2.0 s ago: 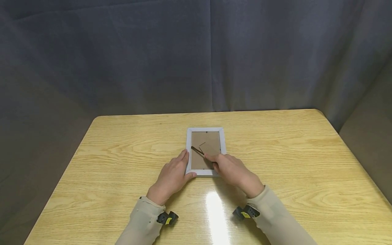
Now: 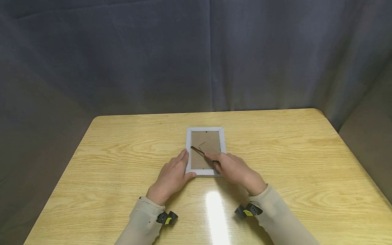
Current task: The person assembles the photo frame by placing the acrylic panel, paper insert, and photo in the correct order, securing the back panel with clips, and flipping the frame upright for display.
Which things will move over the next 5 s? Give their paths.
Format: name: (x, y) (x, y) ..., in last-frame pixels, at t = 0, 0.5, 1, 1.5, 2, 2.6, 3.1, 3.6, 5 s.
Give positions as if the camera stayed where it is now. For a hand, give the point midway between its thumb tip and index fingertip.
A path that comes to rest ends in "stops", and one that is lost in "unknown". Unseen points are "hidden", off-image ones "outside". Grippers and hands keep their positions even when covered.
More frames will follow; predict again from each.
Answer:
black and yellow screwdriver: (214, 162) (214, 161) (214, 161) (213, 161) (213, 161) (213, 162) (215, 161) (222, 154) (239, 158)
right hand: (210, 157) (210, 157) (210, 157) (210, 158) (210, 158) (210, 158) (211, 156) (216, 149) (233, 153)

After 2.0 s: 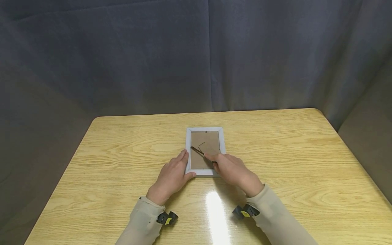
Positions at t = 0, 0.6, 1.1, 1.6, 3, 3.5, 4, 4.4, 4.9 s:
black and yellow screwdriver: (213, 161) (213, 162) (215, 161) (221, 154) (239, 158) (237, 162) (235, 163) (231, 164) (229, 165)
right hand: (210, 158) (210, 158) (210, 156) (215, 149) (232, 153) (231, 155) (229, 156) (228, 158) (227, 160)

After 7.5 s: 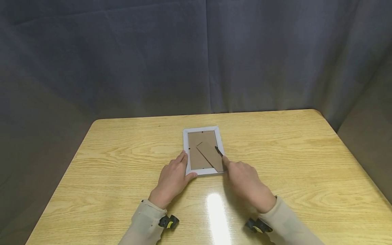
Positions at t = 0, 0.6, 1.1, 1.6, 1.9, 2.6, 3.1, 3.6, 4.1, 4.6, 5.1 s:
black and yellow screwdriver: (228, 166) (230, 163) (227, 162) (225, 169) (225, 172) (229, 177) stops
right hand: (225, 161) (225, 157) (222, 157) (221, 163) (221, 167) (222, 172) stops

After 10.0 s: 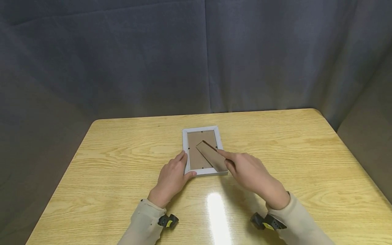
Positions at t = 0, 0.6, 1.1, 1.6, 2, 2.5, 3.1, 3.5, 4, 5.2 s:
black and yellow screwdriver: (226, 158) (231, 151) (235, 149) (239, 147) (242, 146) (247, 144) (253, 145) (253, 147) stops
right hand: (220, 154) (226, 146) (230, 143) (234, 142) (238, 141) (243, 140) (248, 141) stops

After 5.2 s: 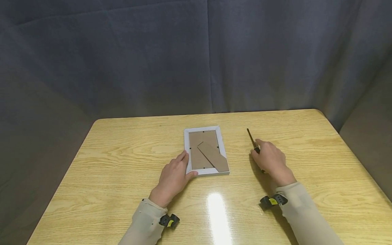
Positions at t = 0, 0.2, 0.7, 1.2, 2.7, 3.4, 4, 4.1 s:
white photo frame with brown backing: (205, 150) (205, 150) (205, 150) (205, 150) (206, 143) (212, 135) (223, 136) (220, 137)
left hand: (194, 161) (194, 161) (194, 161) (192, 160) (194, 146) (201, 148) (218, 157) (220, 158)
right hand: (252, 143) (252, 142) (238, 143) (223, 154) (218, 159) (217, 143) (222, 135) (221, 136)

